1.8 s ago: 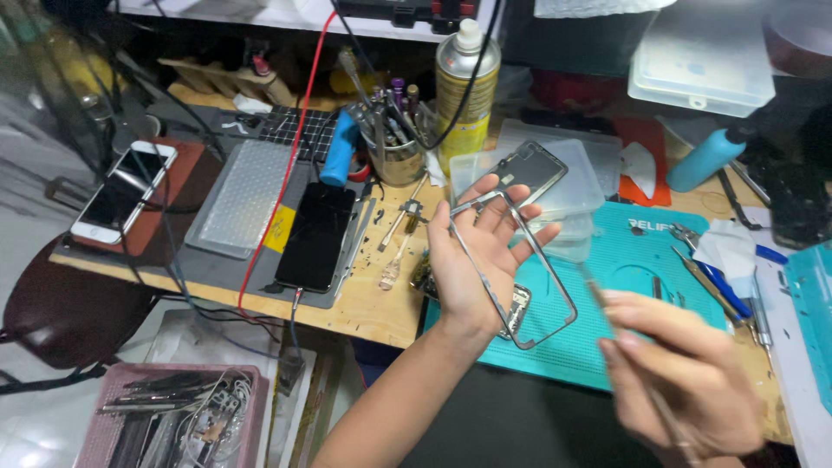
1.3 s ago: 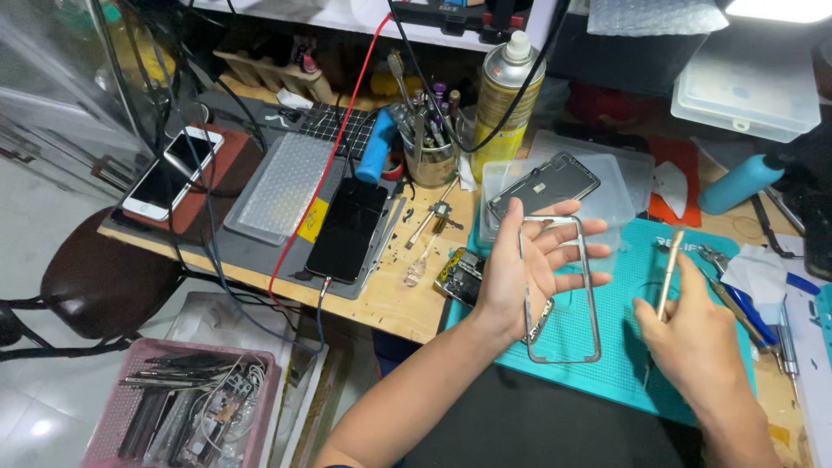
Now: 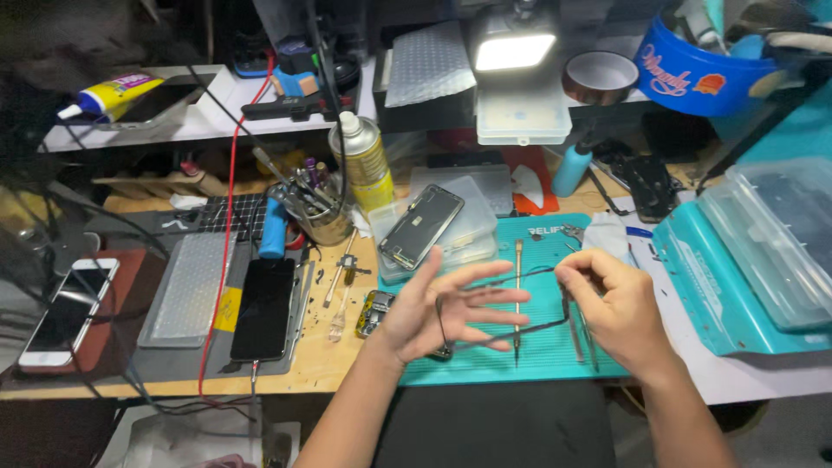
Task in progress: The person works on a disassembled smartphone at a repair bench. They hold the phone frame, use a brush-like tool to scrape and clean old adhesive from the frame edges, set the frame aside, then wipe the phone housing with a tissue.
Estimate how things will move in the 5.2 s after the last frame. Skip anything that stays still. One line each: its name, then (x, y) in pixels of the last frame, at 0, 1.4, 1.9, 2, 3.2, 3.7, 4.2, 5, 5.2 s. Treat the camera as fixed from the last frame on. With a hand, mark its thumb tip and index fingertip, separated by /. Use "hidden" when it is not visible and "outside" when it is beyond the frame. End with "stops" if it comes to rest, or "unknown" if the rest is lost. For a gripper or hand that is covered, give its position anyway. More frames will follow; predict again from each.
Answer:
thin rectangular phone bezel frame: (502, 312) (492, 294) (413, 273) (421, 276) (507, 332) (527, 306) (529, 302) (508, 302) (508, 302)
gold scraper knife with brush end: (517, 296) (517, 296) (517, 296) (517, 296) (564, 266) (567, 255) (566, 249) (560, 267) (568, 262)
open phone housing with exposed battery: (400, 322) (400, 322) (400, 322) (400, 322) (400, 322) (406, 318) (411, 320) (449, 309) (473, 307)
left hand: (438, 250)/(506, 267) (502, 317)/(467, 231) (391, 262)/(422, 230) (389, 261)/(433, 236) (481, 288)/(510, 286) (473, 351)/(459, 292) (431, 355)/(439, 289) (476, 350)/(482, 287) (494, 353)/(509, 286)
right hand: (562, 273)/(561, 272) (508, 345)/(514, 282) (511, 313)/(532, 310) (506, 310)/(529, 315) (548, 289)/(547, 287) (562, 264)/(564, 263) (567, 264)/(564, 258) (542, 275)/(533, 275) (547, 283)/(535, 286)

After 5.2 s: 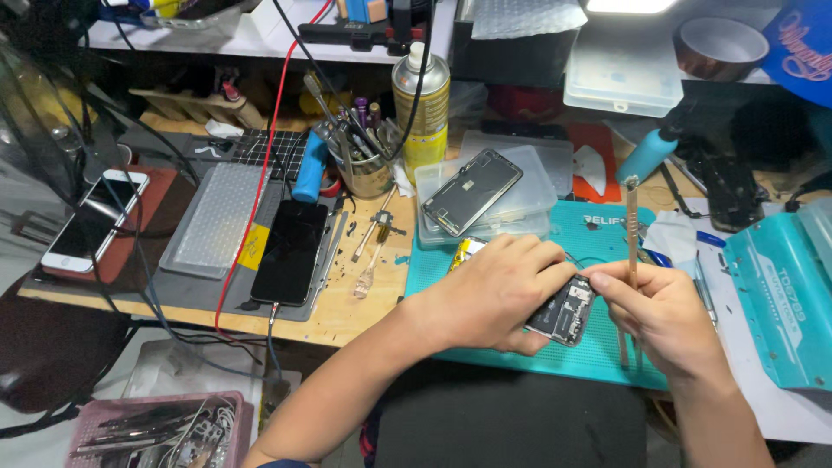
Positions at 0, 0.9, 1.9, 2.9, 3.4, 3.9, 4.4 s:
thin rectangular phone bezel frame: (551, 293) (551, 293) (551, 293) (539, 299) (506, 295) (491, 301) (489, 303)
gold scraper knife with brush end: (633, 260) (462, 218) (326, 205) (677, 292) (656, 290) (642, 351) (614, 382)
open phone housing with exposed battery: (523, 290) (363, 236) (213, 204) (221, 214) stops
left hand: (535, 343)/(569, 274) (343, 261)/(334, 218) (250, 214)/(200, 183) (522, 336)/(524, 264) (510, 333)/(510, 269) (527, 334)/(524, 272) (537, 324)/(520, 268)
right hand: (601, 279)/(585, 280) (446, 245)/(436, 256) (316, 229)/(309, 240) (693, 278)/(629, 300) (565, 287)/(572, 276) (569, 310)/(575, 303) (555, 326)/(567, 324)

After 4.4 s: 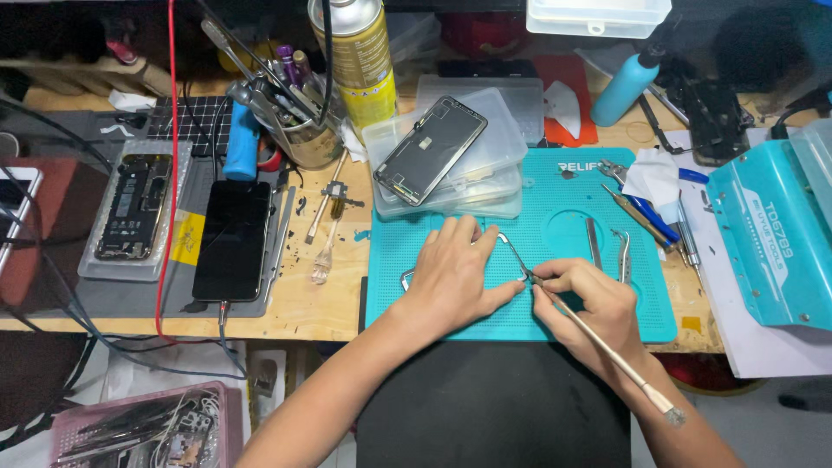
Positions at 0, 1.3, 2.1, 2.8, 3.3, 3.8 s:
gold scraper knife with brush end: (603, 346) (596, 353) (583, 355) (575, 366) (580, 361) (584, 366)

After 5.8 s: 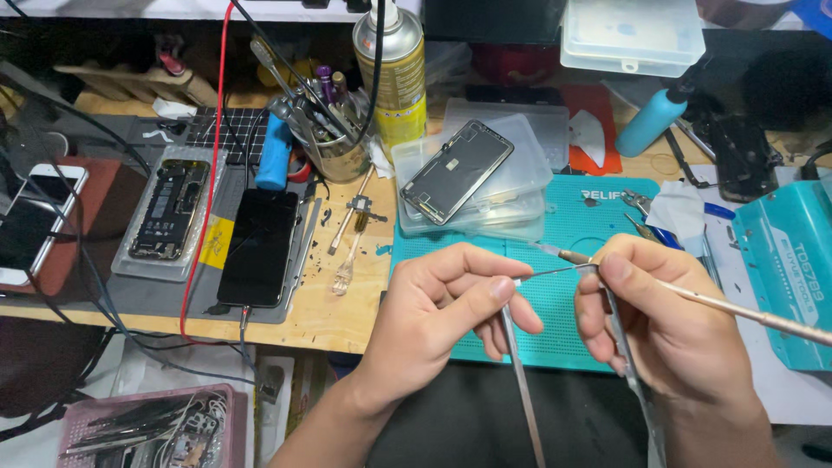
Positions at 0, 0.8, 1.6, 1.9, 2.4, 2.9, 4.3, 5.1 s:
thin rectangular phone bezel frame: (578, 371) (582, 375) (530, 359) (533, 361) (525, 348) (555, 356) (572, 358) (510, 279)
gold scraper knife with brush end: (695, 298) (688, 294) (651, 345) (650, 345) (651, 340) (698, 315) (704, 316) (608, 329)
left hand: (501, 281)/(525, 273) (500, 288)/(525, 287) (538, 298)/(540, 281) (530, 295)/(533, 283) (516, 261)/(510, 254) (521, 315)/(514, 311) (498, 311)/(510, 259) (450, 284)/(456, 266)
right hand: (618, 253)/(591, 282) (625, 255)/(605, 296) (573, 296)/(561, 313) (571, 296)/(559, 315) (576, 279)/(561, 294) (616, 251)/(593, 277) (639, 258)/(608, 258) (538, 322)/(523, 315)

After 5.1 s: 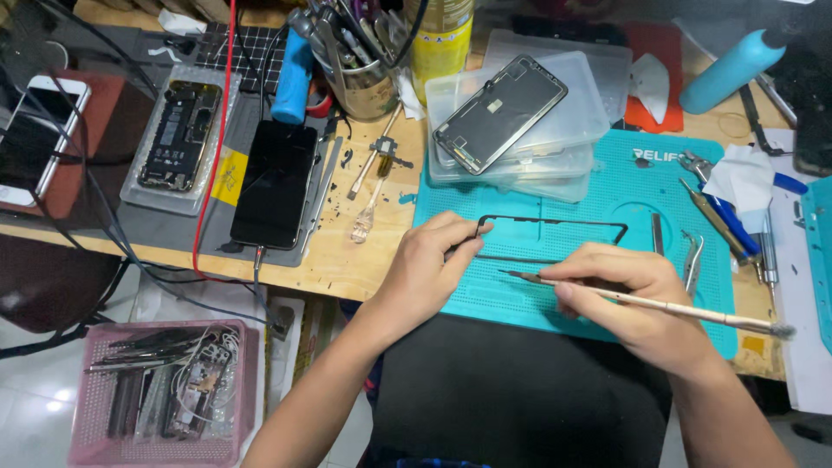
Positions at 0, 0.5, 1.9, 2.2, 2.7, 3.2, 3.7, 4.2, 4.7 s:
thin rectangular phone bezel frame: (546, 242) (539, 227) (539, 231) (544, 236) (543, 235) (545, 234) (545, 234) (545, 234) (538, 230)
gold scraper knife with brush end: (650, 304) (613, 268) (607, 261) (608, 262) (606, 264) (605, 266) (607, 268) (599, 267) (622, 268)
left hand: (479, 241)/(487, 222) (471, 242)/(476, 214) (471, 246)/(472, 237) (473, 246)/(474, 236) (472, 246)/(474, 235) (473, 247)/(474, 236) (473, 247)/(476, 237) (472, 247)/(475, 237) (472, 242)/(472, 227)
right hand: (570, 290)/(555, 281) (570, 260)/(564, 260) (574, 255)/(567, 258) (575, 256)/(569, 259) (574, 260)/(567, 260) (575, 258)/(567, 261) (575, 261)/(567, 263) (564, 262)/(557, 263) (591, 266)/(581, 259)

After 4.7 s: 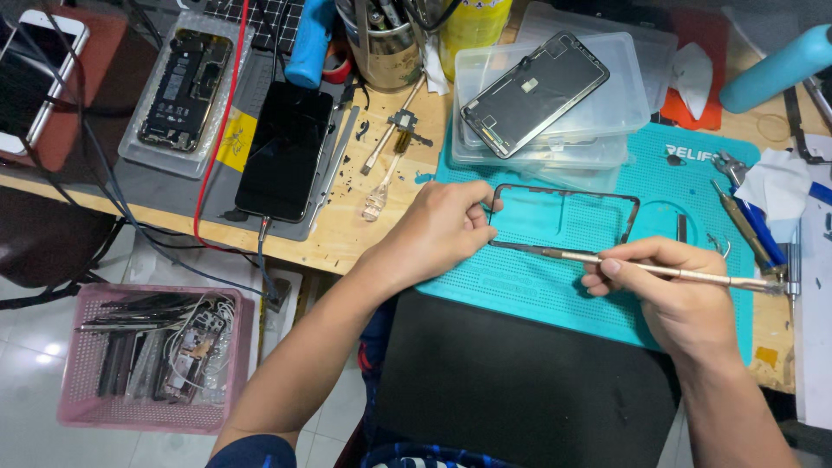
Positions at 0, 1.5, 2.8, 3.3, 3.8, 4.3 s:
thin rectangular phone bezel frame: (563, 221) (560, 223) (506, 206) (443, 260) (446, 265) (480, 270)
gold scraper knife with brush end: (645, 268) (628, 275) (757, 278) (628, 298) (576, 313) (683, 312)
left hand: (492, 229)/(492, 213) (487, 234)/(486, 221) (533, 301)/(525, 288) (510, 307)/(505, 256) (508, 351)/(501, 311) (511, 318)/(526, 243)
right hand: (612, 263)/(602, 255) (595, 270)/(589, 262) (748, 277)/(717, 260) (570, 269)/(555, 243) (532, 288)/(517, 257) (600, 277)/(610, 263)

